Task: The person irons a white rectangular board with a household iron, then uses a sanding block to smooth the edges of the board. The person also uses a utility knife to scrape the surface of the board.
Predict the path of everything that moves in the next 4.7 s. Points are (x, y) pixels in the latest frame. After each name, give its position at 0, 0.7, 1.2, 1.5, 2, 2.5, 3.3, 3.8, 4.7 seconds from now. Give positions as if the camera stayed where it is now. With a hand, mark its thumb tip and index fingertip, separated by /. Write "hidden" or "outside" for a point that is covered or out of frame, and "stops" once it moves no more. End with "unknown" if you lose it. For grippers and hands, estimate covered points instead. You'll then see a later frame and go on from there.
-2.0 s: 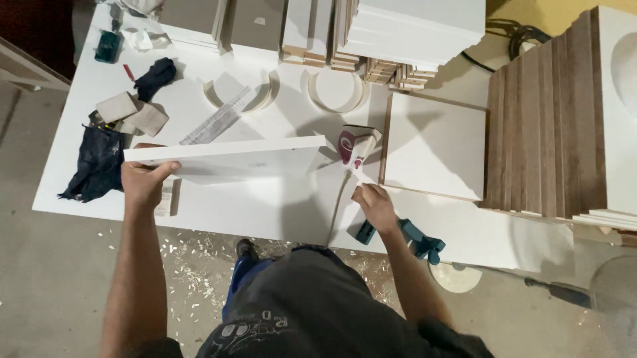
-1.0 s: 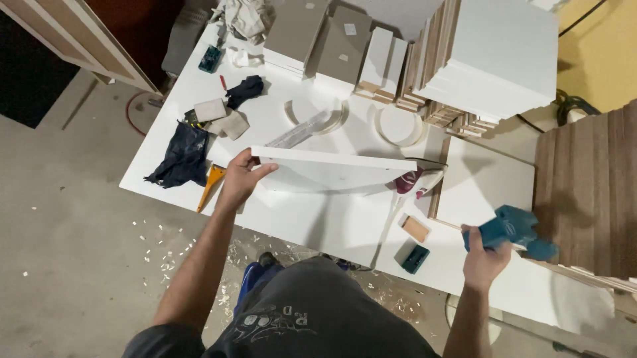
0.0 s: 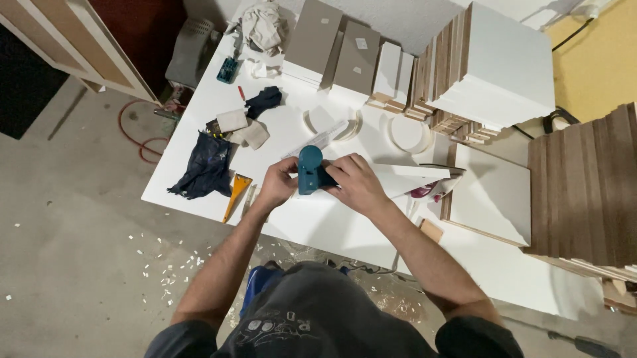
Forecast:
white rectangular board: (383, 180) (384, 179) (387, 177) (383, 178) (369, 177) (373, 183) (383, 183) (358, 178) (365, 180)
large teal end trimmer with handle: (313, 172) (310, 164) (309, 161) (260, 222) (224, 201) (408, 139) (430, 170) (429, 171) (497, 198)
left hand: (313, 173)/(307, 172) (286, 144)/(295, 153) (317, 157)/(300, 164) (257, 219)/(251, 215) (210, 202)/(211, 176) (439, 122)/(430, 123) (459, 166)/(451, 159) (415, 177)/(419, 158) (391, 188)/(404, 153)
right hand: (321, 181)/(328, 172) (325, 182)/(330, 161) (322, 181)/(328, 160) (321, 199)/(327, 150) (397, 180)/(402, 164) (417, 183)/(424, 194) (420, 183)/(422, 185) (436, 177)/(432, 166) (516, 207)/(502, 185)

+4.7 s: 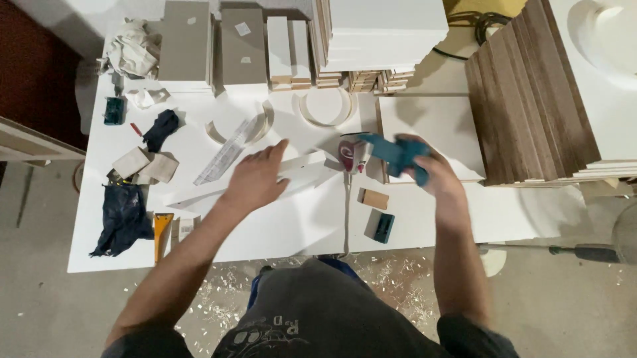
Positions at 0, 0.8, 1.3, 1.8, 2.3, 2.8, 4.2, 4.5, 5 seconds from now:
white rectangular board: (249, 187) (272, 230) (278, 245) (274, 227) stops
large teal end trimmer with handle: (400, 155) (442, 212) (442, 212) (442, 212) (442, 212) hidden hidden hidden hidden
small teal edge trimmer: (383, 228) (383, 228) (383, 228) (383, 228) (374, 224) (250, 315) (310, 284) (390, 274) (390, 229)
left hand: (285, 184)/(284, 143) (246, 267)/(250, 256) (262, 289)/(266, 276) (264, 259)/(268, 239) (283, 254)/(297, 227) (285, 252)/(296, 226) (281, 257)/(297, 243) (279, 257)/(295, 243) (281, 253)/(289, 242)
right hand: (415, 160)/(403, 138) (464, 211)/(481, 211) (293, 272)/(287, 281) (287, 265)/(281, 271) (370, 221)/(391, 216) (255, 313)/(266, 310) (315, 281)/(322, 285) (391, 268)/(404, 272) (331, 259)/(326, 247)

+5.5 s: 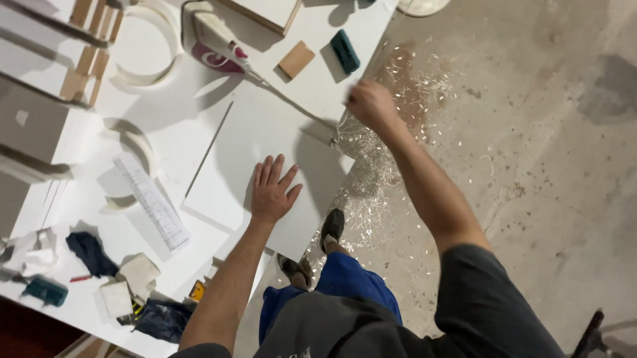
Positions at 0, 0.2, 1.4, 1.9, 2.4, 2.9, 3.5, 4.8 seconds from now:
small brown sanding block: (296, 60) (288, 67) (286, 276) (246, 357) (249, 357) outside outside (304, 253)
folded sandpaper piece: (228, 285) (228, 285) (228, 285) (228, 324) (239, 344) (234, 355) (247, 348) (311, 248)
left hand: (301, 183)/(297, 166) (302, 184)/(297, 165) (216, 270)/(209, 254) (234, 347)/(234, 350) (227, 335)/(235, 327) outside/(239, 338) (248, 355)/(253, 327) (302, 191)/(294, 163)
right hand: (345, 98)/(351, 101) (305, 70)/(287, 58) (282, 284)/(287, 264) (252, 357)/(241, 339) (257, 356)/(250, 351) outside outside/(248, 339) (296, 259)/(305, 249)

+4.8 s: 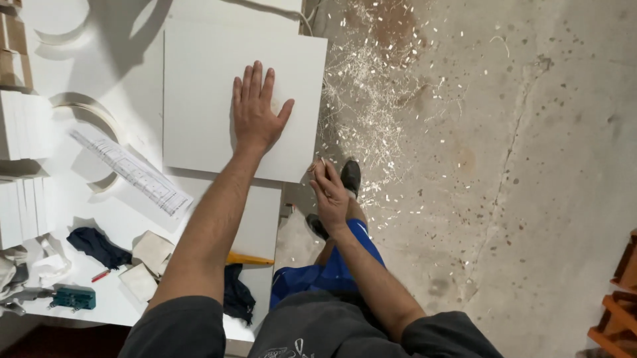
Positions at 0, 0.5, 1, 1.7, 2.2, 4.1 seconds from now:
small brown sanding block: (318, 171) (325, 125) (321, 130) (324, 106) (319, 140) (308, 177)
folded sandpaper piece: (324, 164) hidden hidden (328, 91) hidden (305, 166)
right hand: (312, 183)/(319, 168) (322, 132)/(329, 113) (327, 131)/(323, 120) (319, 118)/(321, 103) (316, 148)/(313, 132) (308, 169)/(316, 151)

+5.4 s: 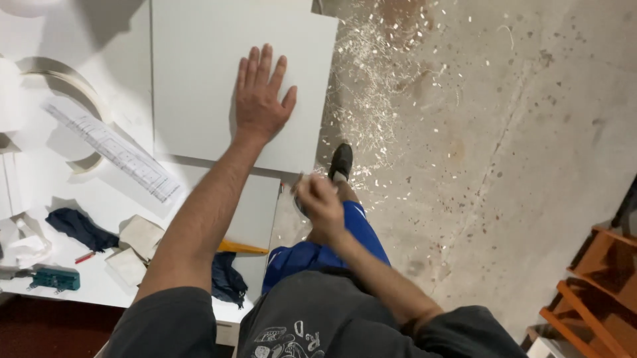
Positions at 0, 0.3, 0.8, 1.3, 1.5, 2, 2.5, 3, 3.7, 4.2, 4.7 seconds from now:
small brown sanding block: (304, 189) (243, 219) (252, 213) (252, 213) (252, 213) (252, 213) (252, 213) (252, 213) (252, 213) (252, 213) (296, 209)
folded sandpaper piece: (300, 182) (288, 194) (269, 213) (269, 213) (269, 213) (269, 213) (269, 213) (269, 213) (269, 213) (269, 213) (286, 205)
yellow scraper knife: (240, 248) (240, 248) (256, 241) (271, 235) (302, 208) (306, 197) (317, 125) (371, 42) (362, 186) (228, 238) (241, 242)
left hand: (294, 89)/(284, 58) (290, 88)/(282, 61) (285, 89)/(278, 65) (287, 90)/(279, 64) (288, 90)/(280, 64) (288, 89)/(281, 64) (289, 91)/(281, 65) (289, 90)/(282, 65) (363, 170)/(358, 172) (168, 271)/(172, 284) (192, 242)/(197, 238)
right hand: (305, 193)/(296, 189) (245, 228)/(237, 226) (233, 268)/(226, 251) (265, 247)/(267, 233) (302, 206)/(299, 209) (306, 193)/(302, 195) (319, 118)/(313, 121) (370, 41)/(365, 42) (360, 205)/(369, 177) (234, 247)/(234, 245) (286, 202)/(286, 186)

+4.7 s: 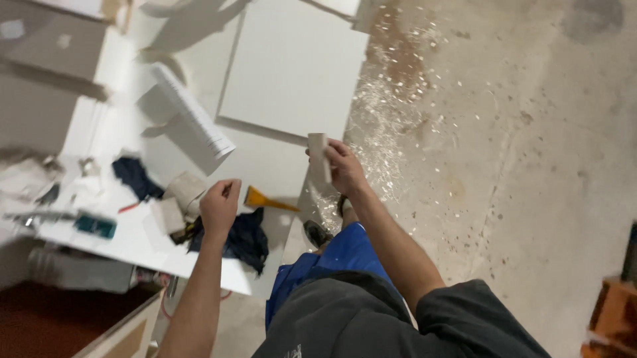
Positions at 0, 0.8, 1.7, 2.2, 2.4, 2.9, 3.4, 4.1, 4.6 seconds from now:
small brown sanding block: (326, 159) (350, 140) (356, 99) (352, 115) (363, 76) (366, 65) (375, 29) (342, 124) (350, 77)
folded sandpaper piece: (317, 159) (352, 138) hidden hidden hidden hidden (377, 23) (339, 121) (347, 73)
left hand: (236, 177)/(237, 181) (332, 63)/(322, 42) stops
right hand: (320, 151)/(320, 141) (344, 148)/(349, 136) (352, 114)/(352, 102) (356, 112)/(349, 109) (359, 89)/(357, 83) (362, 67)/(365, 57) (370, 40)/(369, 34) (345, 124)/(342, 105) (349, 76)/(347, 70)

